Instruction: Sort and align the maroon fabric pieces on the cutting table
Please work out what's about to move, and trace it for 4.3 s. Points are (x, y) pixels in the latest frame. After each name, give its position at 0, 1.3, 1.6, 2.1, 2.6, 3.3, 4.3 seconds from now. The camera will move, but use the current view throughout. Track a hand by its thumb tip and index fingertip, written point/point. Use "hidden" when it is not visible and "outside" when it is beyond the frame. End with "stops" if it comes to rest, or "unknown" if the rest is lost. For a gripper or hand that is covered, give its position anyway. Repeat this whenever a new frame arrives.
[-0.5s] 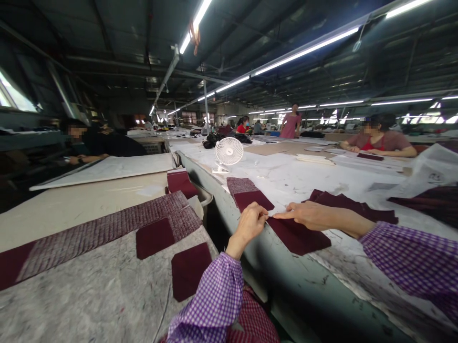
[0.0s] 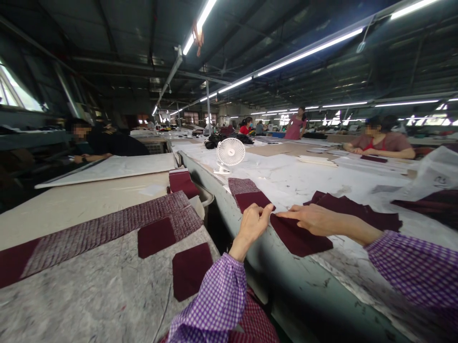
maroon fabric piece with clipped corners: (301, 237) (298, 238) (298, 237) (300, 237) (306, 222) (372, 215) (368, 222)
maroon fabric piece with clipped corners: (251, 199) (251, 199) (251, 199) (251, 199) (255, 198) (258, 193) (284, 215)
left hand: (272, 209)/(271, 220) (258, 213)/(262, 213) (265, 216)/(269, 218) (256, 214)/(258, 210) (248, 206)/(256, 205) (248, 193)/(250, 190) (278, 224)/(278, 214)
right hand: (300, 222)/(276, 214) (288, 220)/(267, 219) (288, 220)/(268, 219) (286, 222)/(265, 220) (298, 206)/(297, 207) (281, 198)/(277, 190) (350, 210)/(342, 206)

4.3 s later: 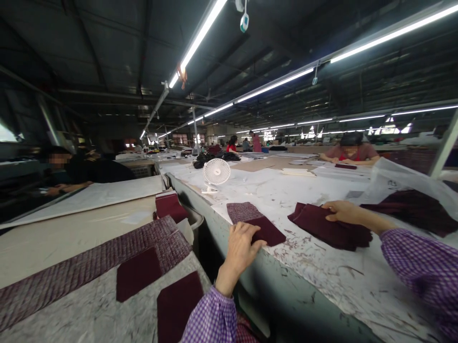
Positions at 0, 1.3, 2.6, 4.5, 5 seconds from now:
maroon fabric piece with clipped corners: (265, 232) (228, 214) (298, 265) stops
left hand: (263, 241)/(262, 230) (226, 213)/(228, 212) (276, 224)/(271, 220) (284, 238)/(289, 244) (267, 239)/(274, 243)
right hand: (327, 218)/(321, 215) (258, 230)/(254, 225) (283, 238)/(282, 237) (298, 231)/(294, 237) (293, 238)/(285, 244)

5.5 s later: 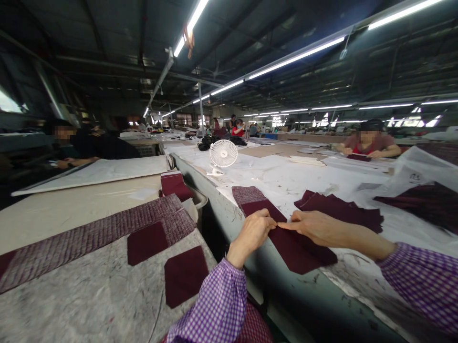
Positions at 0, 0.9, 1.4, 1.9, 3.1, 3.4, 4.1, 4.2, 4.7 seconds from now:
maroon fabric piece with clipped corners: (302, 249) (299, 248) (297, 244) (351, 218) (365, 216) stops
maroon fabric piece with clipped corners: (262, 209) (262, 209) (262, 209) (262, 209) (226, 188) (230, 196) (237, 212) (249, 211) (293, 245)
left hand: (274, 223)/(279, 229) (263, 224)/(267, 225) (261, 221)/(264, 218) (266, 226)/(269, 223) (218, 195)/(223, 197) unknown
right hand: (300, 228)/(277, 225) (299, 223)/(270, 225) (288, 223)/(267, 219) (332, 206)/(329, 198) (270, 215)/(267, 212) (272, 214)/(268, 213) (270, 207)/(261, 224) (275, 200)/(259, 227) (294, 223)/(284, 210)

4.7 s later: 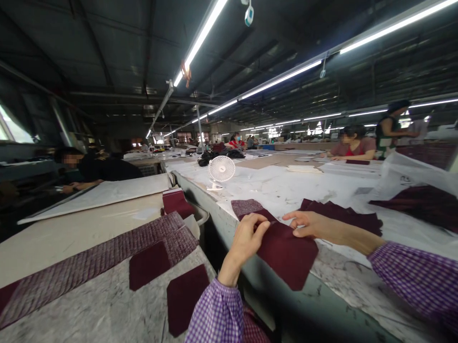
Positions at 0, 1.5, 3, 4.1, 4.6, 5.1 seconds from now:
maroon fabric piece with clipped corners: (288, 254) (304, 260) (310, 260) (307, 254) (304, 253) (301, 253)
left hand: (271, 225)/(272, 225) (289, 228)/(288, 227) (295, 233)/(299, 240) (287, 229)/(291, 229) (281, 233)/(285, 236) (273, 234)/(275, 239)
right hand: (291, 234)/(282, 221) (306, 239)/(296, 233) (312, 229)/(309, 236) (303, 222)/(294, 224) (302, 229)/(296, 233) unknown

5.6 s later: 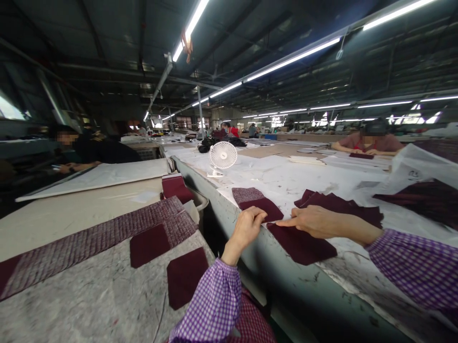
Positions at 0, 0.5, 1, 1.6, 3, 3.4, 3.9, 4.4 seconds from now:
maroon fabric piece with clipped corners: (303, 243) (304, 241) (304, 243) (351, 217) (356, 213) stops
maroon fabric piece with clipped corners: (263, 208) (263, 208) (263, 208) (263, 208) (265, 206) (266, 208) (222, 193) (233, 206)
left hand: (267, 216)/(271, 219) (267, 222)/(270, 228) (261, 219)/(265, 217) (261, 217)/(265, 214) (268, 214)/(269, 218) (265, 206)/(264, 210) (222, 197)/(225, 196) (222, 198)/(223, 198)
right hand: (300, 223)/(276, 224) (299, 222)/(275, 225) (299, 222)/(268, 225) (334, 203)/(325, 193) (282, 201)/(276, 205) (276, 208)/(269, 208) (267, 211)/(262, 209) (269, 208)/(268, 212)

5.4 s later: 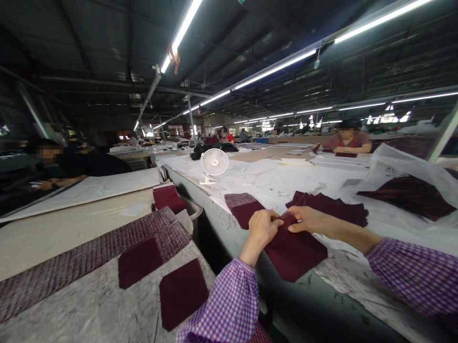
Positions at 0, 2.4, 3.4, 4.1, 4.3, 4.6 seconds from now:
maroon fabric piece with clipped corners: (294, 250) (292, 244) (284, 247) (335, 215) stops
maroon fabric piece with clipped corners: (246, 213) (246, 213) (246, 213) (255, 211) stops
left hand: (283, 219)/(282, 220) (267, 226)/(272, 231) (254, 225)/(259, 227) (260, 220)/(261, 221) (250, 215)/(255, 216) (248, 213)/(251, 214)
right hand: (288, 227)/(285, 221) (292, 224)/(275, 227) (291, 224)/(261, 230) (324, 200)/(319, 197) (309, 195)/(303, 192) (260, 209)/(259, 212)

